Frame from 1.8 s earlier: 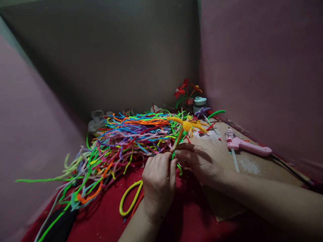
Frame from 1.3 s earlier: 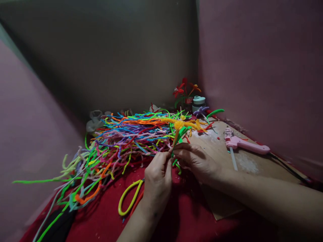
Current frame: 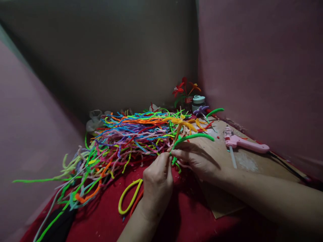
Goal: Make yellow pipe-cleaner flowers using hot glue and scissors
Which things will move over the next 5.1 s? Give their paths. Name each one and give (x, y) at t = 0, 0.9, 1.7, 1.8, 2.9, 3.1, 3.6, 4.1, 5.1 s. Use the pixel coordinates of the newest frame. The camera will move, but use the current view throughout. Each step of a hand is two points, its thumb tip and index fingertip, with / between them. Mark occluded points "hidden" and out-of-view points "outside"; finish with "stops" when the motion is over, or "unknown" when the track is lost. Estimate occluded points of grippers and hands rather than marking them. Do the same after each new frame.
left hand: (172, 161)/(176, 160) (173, 157)/(176, 159) (173, 158)/(173, 164) (173, 160)/(173, 165) (173, 159)/(177, 162) (174, 155)/(175, 164) (174, 157)/(174, 162) (174, 163)/(178, 163) (174, 163)/(177, 169)
right hand: (173, 153)/(170, 155) (172, 156)/(169, 155) (170, 156)/(168, 154) (172, 155)/(167, 151) (172, 153)/(172, 153) (172, 154)/(169, 156) (172, 155)/(168, 155) (172, 154)/(175, 154) (175, 160)/(170, 155)

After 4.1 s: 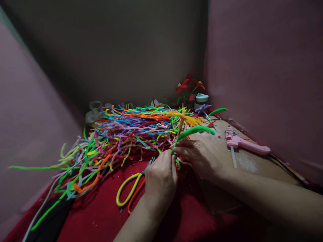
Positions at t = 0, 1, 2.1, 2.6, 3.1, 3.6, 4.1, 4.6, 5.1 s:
left hand: (175, 159)/(179, 159) (176, 158)/(179, 165) (175, 153)/(175, 161) (177, 154)/(179, 161) (173, 158)/(175, 161) (175, 151)/(173, 158) (176, 158)/(178, 157) (174, 152)/(175, 158) (176, 154)/(177, 161)
right hand: (174, 150)/(177, 150) (177, 155)/(173, 150) (175, 152)/(173, 152) (175, 151)/(175, 153) (175, 149)/(176, 152) (174, 151)/(175, 152) (175, 149)/(176, 150) (175, 152)/(174, 156) (176, 151)/(171, 151)

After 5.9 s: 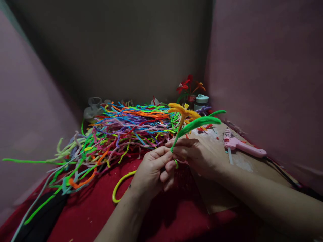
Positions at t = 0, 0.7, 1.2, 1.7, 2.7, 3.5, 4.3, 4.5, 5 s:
right hand: (172, 150)/(168, 149) (172, 151)/(171, 152) (173, 150)/(169, 149) (173, 149)/(172, 151) (172, 150)/(170, 151) (173, 148)/(168, 149) (174, 148)/(172, 148) (173, 149)/(177, 153) (173, 149)/(167, 148)

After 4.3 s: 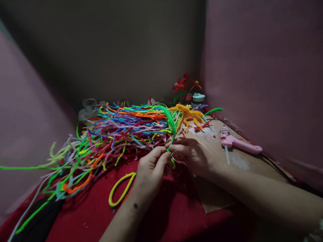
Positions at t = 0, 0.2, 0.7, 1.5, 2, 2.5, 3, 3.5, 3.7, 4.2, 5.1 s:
yellow pipe-cleaner flower with green leaf: (179, 126) (178, 127) (172, 125) (178, 127) (176, 125) (177, 124) (182, 127) (179, 125) (178, 125) (175, 123) (182, 127)
right hand: (170, 149)/(168, 149) (169, 150)/(173, 154) (168, 150)/(163, 149) (168, 150)/(170, 150) (170, 151)/(169, 148) (169, 154)/(171, 149) (170, 149)/(173, 151) (168, 149)/(166, 149) (169, 150)/(166, 149) (170, 152)/(164, 145) (169, 150)/(169, 151)

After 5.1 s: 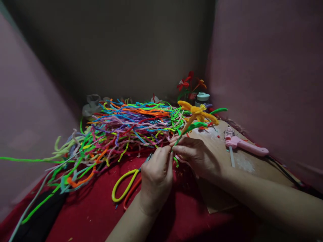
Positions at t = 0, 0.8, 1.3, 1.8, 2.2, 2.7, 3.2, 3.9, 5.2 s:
yellow pipe-cleaner flower with green leaf: (187, 126) (183, 124) (181, 122) (183, 121) (181, 123) (182, 123) (183, 122) (185, 122) (174, 121)
left hand: (172, 156)/(177, 151) (173, 152)/(177, 151) (173, 154)/(178, 156) (181, 157)/(179, 157) (175, 154)/(172, 160) (175, 155)/(172, 161) (172, 153)/(172, 158) (176, 154)/(173, 158) (169, 150)/(167, 155)
right hand: (173, 149)/(173, 150) (173, 151)/(167, 147) (172, 155)/(171, 156) (173, 147)/(171, 145) (172, 149)/(174, 151) (172, 153)/(167, 148) (174, 154)/(168, 146) (172, 149)/(173, 151) (171, 157)/(171, 152)

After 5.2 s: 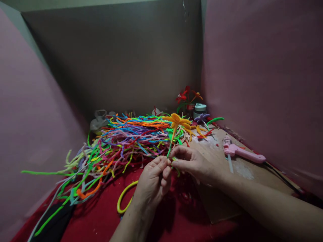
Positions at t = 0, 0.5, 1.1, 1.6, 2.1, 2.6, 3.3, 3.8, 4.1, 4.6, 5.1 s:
yellow pipe-cleaner flower with green leaf: (174, 133) (171, 135) (179, 142) (186, 146) (187, 146) (188, 144) stops
scissors with yellow and red handles: (133, 190) (133, 190) (133, 190) (146, 188) (139, 193) (170, 193) (175, 179) (170, 182) (145, 186) (134, 191) (134, 191)
left hand: (170, 159)/(168, 164) (168, 158)/(166, 161) (170, 158)/(171, 166) (151, 170)/(150, 170) (133, 203)/(137, 192) (174, 212)/(174, 211) (177, 194)/(178, 193) (172, 195)/(174, 191) (141, 193)/(145, 187) (176, 151)/(173, 155) (174, 159)/(175, 161)
right hand: (172, 166)/(172, 161) (170, 160)/(175, 166) (176, 161)/(178, 164) (183, 163)/(183, 166) (185, 164)/(184, 165) (185, 163)/(184, 164) (185, 162)/(189, 166) (186, 162)/(189, 167) (186, 163)/(188, 167) (187, 163)/(189, 167) (188, 161)/(187, 165)

